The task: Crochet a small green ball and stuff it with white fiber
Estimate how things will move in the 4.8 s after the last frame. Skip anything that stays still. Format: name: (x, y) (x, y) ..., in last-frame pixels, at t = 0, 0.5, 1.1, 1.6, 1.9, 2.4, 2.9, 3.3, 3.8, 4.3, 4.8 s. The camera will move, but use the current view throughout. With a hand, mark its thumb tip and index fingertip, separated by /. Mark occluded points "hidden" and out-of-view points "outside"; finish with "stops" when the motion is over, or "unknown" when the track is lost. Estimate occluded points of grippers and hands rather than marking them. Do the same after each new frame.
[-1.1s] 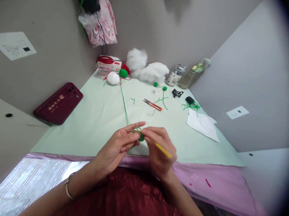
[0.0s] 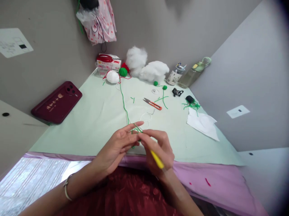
yellow-handled crochet hook: (158, 160) (154, 160) (171, 130) (178, 141) (169, 144) (171, 133) (162, 157) (171, 137) (174, 135) (178, 140) (171, 138)
small green crochet piece: (137, 131) (135, 131) (141, 136) (138, 132) (143, 134) (142, 135) (137, 133) (142, 135) (141, 134) (139, 134) (142, 136)
right hand: (147, 140)/(140, 135) (145, 139)/(138, 135) (161, 130)/(152, 132) (158, 134)/(149, 131) (147, 135)/(142, 131) (154, 129)/(147, 130) (146, 143)/(139, 136) (155, 132)/(147, 133) (158, 131)/(150, 132) (157, 136)/(148, 133) (154, 133)/(147, 132)

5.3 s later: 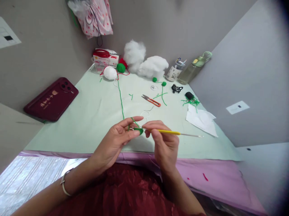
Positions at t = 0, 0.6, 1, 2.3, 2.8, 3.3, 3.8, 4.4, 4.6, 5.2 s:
yellow-handled crochet hook: (171, 133) (165, 155) (175, 133) (152, 159) (157, 155) (170, 127) (162, 153) (176, 140) (169, 133) (150, 159)
right hand: (154, 128)/(147, 129) (145, 139)/(138, 133) (159, 129)/(150, 130) (144, 139)/(137, 134) (145, 137)/(139, 130) (156, 126)/(149, 127) (147, 137)/(140, 131) (156, 132)/(150, 129) (153, 129)/(147, 128) (144, 140)/(137, 134)

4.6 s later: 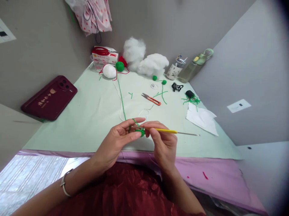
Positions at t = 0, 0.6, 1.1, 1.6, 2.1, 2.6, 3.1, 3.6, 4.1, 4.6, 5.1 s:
yellow-handled crochet hook: (169, 131) (150, 158) (161, 153) (171, 128) (155, 159) (157, 155) (170, 126) (160, 156) (153, 157) (169, 126) (152, 157)
right hand: (153, 127)/(146, 127) (144, 139)/(136, 133) (146, 136)/(140, 131) (156, 126)/(148, 126) (145, 138)/(137, 133) (145, 135)/(140, 129) (157, 125)/(150, 126) (147, 137)/(139, 132) (144, 137)/(138, 131) (158, 126)/(150, 127) (143, 137)/(137, 131)

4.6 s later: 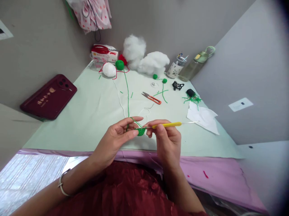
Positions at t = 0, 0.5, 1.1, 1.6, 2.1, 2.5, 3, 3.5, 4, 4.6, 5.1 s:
yellow-handled crochet hook: (169, 125) (152, 156) (160, 153) (170, 124) (166, 150) (165, 143) (171, 128) (150, 157) (167, 140) (169, 124) (163, 152)
right hand: (158, 125)/(149, 126) (143, 136)/(137, 130) (146, 134)/(140, 129) (159, 124)/(150, 127) (148, 136)/(142, 130) (146, 133)/(140, 129) (154, 125)/(148, 125) (142, 138)/(136, 132) (147, 132)/(141, 128) (158, 124)/(149, 126) (147, 136)/(140, 130)

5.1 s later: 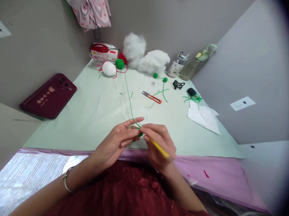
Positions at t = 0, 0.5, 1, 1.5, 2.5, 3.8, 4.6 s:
yellow-handled crochet hook: (163, 151) (153, 152) (170, 124) (179, 141) (150, 157) (148, 157) (174, 129)
small green crochet piece: (140, 133) (138, 132) (141, 130) (137, 129) (137, 131) (136, 131) (136, 127)
right hand: (146, 135)/(140, 129) (144, 133)/(139, 128) (158, 123)/(151, 125) (155, 136)/(148, 131) (142, 136)/(137, 130) (142, 138)/(135, 132) (158, 126)/(150, 126)

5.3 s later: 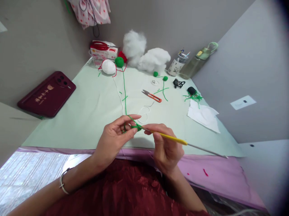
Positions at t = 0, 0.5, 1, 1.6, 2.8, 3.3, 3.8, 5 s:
yellow-handled crochet hook: (178, 140) (159, 153) (173, 133) (165, 127) (157, 115) (146, 118) (169, 97) (182, 109)
small green crochet piece: (137, 127) (137, 127) (140, 128) (140, 132) (133, 123) (146, 108) (156, 98) (150, 118)
left hand: (139, 128)/(141, 118) (141, 128)/(140, 115) (142, 127)/(143, 115) (144, 132)/(144, 115) (136, 116)/(137, 112) unknown
right hand: (154, 134)/(147, 128) (144, 136)/(137, 129) (153, 129)/(146, 127) (152, 128)/(145, 126) (138, 115)/(132, 116) (132, 120)/(127, 121) (157, 97)/(151, 97) (161, 107)/(155, 107)

